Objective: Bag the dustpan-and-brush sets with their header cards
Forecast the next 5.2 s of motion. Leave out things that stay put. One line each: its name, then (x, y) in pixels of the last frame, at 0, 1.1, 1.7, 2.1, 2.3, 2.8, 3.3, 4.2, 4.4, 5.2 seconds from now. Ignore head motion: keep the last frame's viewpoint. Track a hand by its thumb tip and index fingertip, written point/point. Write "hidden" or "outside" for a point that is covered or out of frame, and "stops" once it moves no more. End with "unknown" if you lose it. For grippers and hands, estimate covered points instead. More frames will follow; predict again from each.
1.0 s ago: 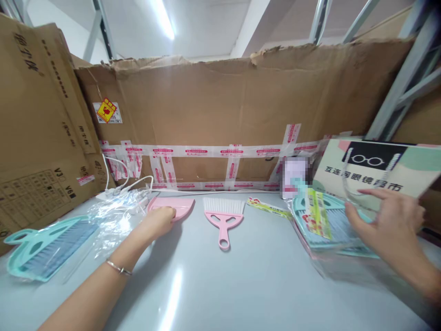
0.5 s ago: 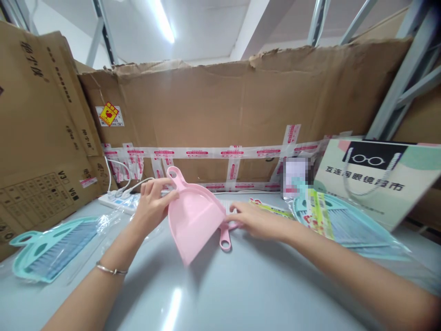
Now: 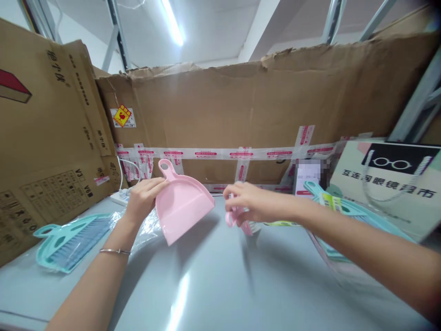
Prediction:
pink dustpan: (183, 205) (238, 246) (240, 253) (236, 252) (236, 252) (235, 253) (227, 263) (227, 265) (227, 264) (214, 230)
pink brush with white bristles: (241, 219) (234, 235) (236, 240) (232, 239) (233, 240) (232, 241) (224, 251) (224, 253) (224, 253) (213, 221)
left hand: (164, 188)/(170, 185) (213, 215)/(216, 199) (225, 224)/(227, 210) (225, 220)/(227, 210) (225, 220)/(228, 210) (225, 219)/(229, 212) (220, 212)/(223, 213) (220, 213)/(222, 213) (220, 213)/(222, 213) (207, 205)/(211, 208)
right hand: (236, 217)/(236, 218) (228, 198)/(231, 200) (229, 208)/(227, 210) (228, 208)/(226, 211) (228, 208)/(227, 211) (226, 209)/(225, 214) (217, 213)/(214, 215) (217, 214)/(217, 217) (218, 213)/(217, 217) (277, 220)/(269, 212)

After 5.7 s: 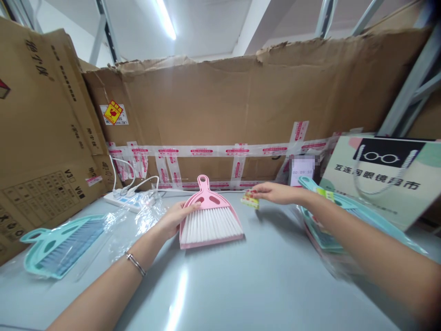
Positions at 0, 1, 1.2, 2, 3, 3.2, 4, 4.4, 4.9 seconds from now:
pink dustpan: (210, 220) (216, 200) (222, 206) (229, 230) (229, 230) (230, 227) (232, 213) (231, 221) (234, 220)
pink brush with white bristles: (209, 212) (211, 192) (216, 196) (222, 222) (223, 213) (225, 210) (228, 203) (228, 210) (232, 210)
yellow-green header card: (251, 200) (223, 202) (229, 207) (243, 223) (244, 225) (245, 224) (244, 218) (236, 219) (239, 217)
clear plastic bag: (140, 221) (140, 221) (140, 221) (159, 196) (224, 206) (228, 204) (229, 197) (234, 213) (240, 214)
left hand: (203, 204)/(204, 207) (211, 206)/(204, 190) (220, 211)/(210, 193) (163, 208)/(168, 212) (224, 226)/(232, 220) (228, 230)/(236, 219) (227, 221)/(217, 201) (217, 215)/(218, 219) (216, 221)/(220, 212)
right hand: (251, 199)/(253, 204) (246, 197)/(264, 185) (238, 210)/(236, 207) (241, 221)/(236, 217) (238, 224)/(235, 222) (240, 222)/(239, 219) unknown

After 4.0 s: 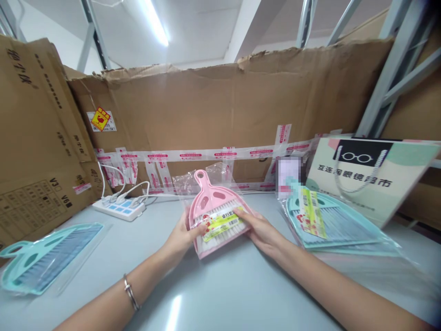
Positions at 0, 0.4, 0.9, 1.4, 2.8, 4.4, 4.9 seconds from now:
pink dustpan: (217, 217) (217, 226) (220, 224) (214, 207) (216, 205) (223, 222) (259, 185)
pink brush with white bristles: (214, 207) (215, 214) (218, 214) (214, 199) (215, 197) (217, 218) (253, 182)
yellow-green header card: (220, 222) (218, 224) (219, 223) (212, 209) (216, 219) (220, 226) (252, 220)
clear plastic bag: (208, 202) (214, 217) (219, 219) (213, 212) (216, 207) (153, 222) (115, 228)
left hand: (211, 225)/(203, 206) (204, 219)/(206, 224) (201, 226)/(207, 216) (193, 215)/(190, 222) (199, 219)/(194, 200) (151, 200)/(151, 205) (164, 194)/(158, 178)

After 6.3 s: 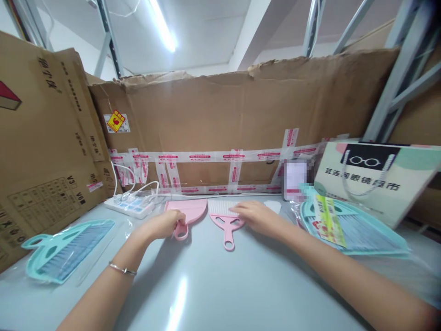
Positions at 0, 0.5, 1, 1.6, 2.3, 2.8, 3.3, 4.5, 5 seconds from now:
pink dustpan: (187, 212) (197, 211) (197, 216) stops
teal dustpan: (346, 225) (353, 226) (226, 212) (229, 209) (240, 213) (289, 173) (234, 204) (194, 203) (193, 204)
teal brush with blue bristles: (343, 223) (348, 223) (222, 207) (224, 205) (233, 208) (282, 170) (227, 201) (230, 209) (234, 211)
yellow-green header card: (328, 220) (333, 219) (218, 210) (225, 209) (235, 215) (254, 198) stops
clear plastic bag: (353, 232) (357, 236) (235, 225) (222, 211) (176, 198) (149, 209) (138, 206) stops
teal dustpan: hidden hidden (347, 229) (347, 229) (347, 229) (347, 229) (347, 229) (347, 229) (312, 216)
teal brush with blue bristles: hidden hidden (342, 227) (342, 227) (342, 227) (342, 227) (342, 227) (342, 227) (310, 213)
yellow-green header card: hidden hidden (333, 224) (333, 224) (333, 224) (333, 224) (333, 224) (333, 224) (305, 211)
clear plastic bag: hidden hidden (357, 237) (357, 237) (357, 237) (357, 237) (357, 237) (357, 237) (322, 231)
left hand: (173, 225)/(181, 230) (190, 208)/(196, 208) (208, 206)/(202, 211) (195, 194)/(198, 203) (160, 190)/(161, 195) (157, 183)/(147, 171) (205, 206)/(198, 193) (185, 214)/(187, 219) (201, 220)/(189, 221)
right hand: (247, 214)/(234, 212) (379, 209)/(382, 217) (247, 186)/(250, 184) (236, 210)/(234, 207) (249, 208)/(245, 205) (296, 179)/(291, 178) (241, 199)/(241, 181) (241, 219)/(226, 217) unknown

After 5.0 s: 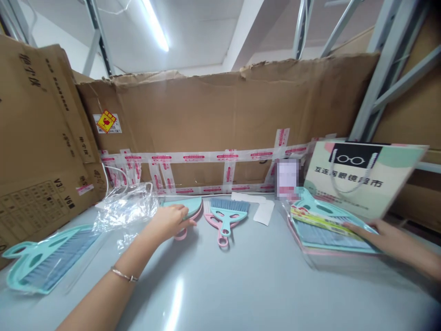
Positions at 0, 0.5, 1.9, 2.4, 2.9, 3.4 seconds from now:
teal dustpan: (186, 206) (170, 206) stops
teal dustpan: (300, 214) (279, 207) (227, 205) (270, 173) (230, 205) (212, 200)
teal brush with blue bristles: (299, 211) (276, 202) (221, 203) (266, 172) (225, 202) (211, 198)
yellow-green header card: (296, 210) (275, 200) (224, 206) (268, 181) (235, 210) (248, 207)
clear plastic bag: (312, 229) (286, 225) (215, 206) (140, 207) (128, 211) (128, 211)
left hand: (195, 221)/(183, 222) (200, 203)/(202, 199) (188, 199)/(184, 206) (126, 192)/(115, 185) (205, 205)/(203, 187) (205, 206)/(201, 195)

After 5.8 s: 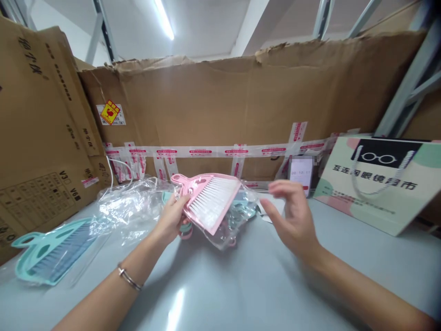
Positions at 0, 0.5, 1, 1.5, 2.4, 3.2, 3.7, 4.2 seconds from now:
pink dustpan: (210, 200) (207, 199) (208, 198) (214, 196) (242, 210) (207, 225) (216, 237) (216, 256)
pink brush with white bristles: (205, 195) (201, 193) (200, 190) (207, 189) (233, 204) (298, 185) (289, 226) (226, 243)
yellow-green header card: hidden hidden (319, 242) (286, 207) stops
clear plastic bag: (219, 214) (215, 216) (218, 214) (220, 213) (136, 205) stops
left hand: (194, 195)/(191, 194) (190, 192)/(186, 187) (185, 190)/(179, 186) (190, 193)/(185, 201) (201, 206)/(197, 177) (180, 192)/(187, 183) (206, 201)/(213, 193) (217, 204)/(222, 195)
right hand: (267, 209)/(272, 200) (238, 286)/(230, 261) (336, 253)/(338, 274) (234, 206)/(236, 203) (248, 206)/(243, 199) (292, 190)/(295, 188) (298, 204)/(316, 200) (232, 216)/(232, 223)

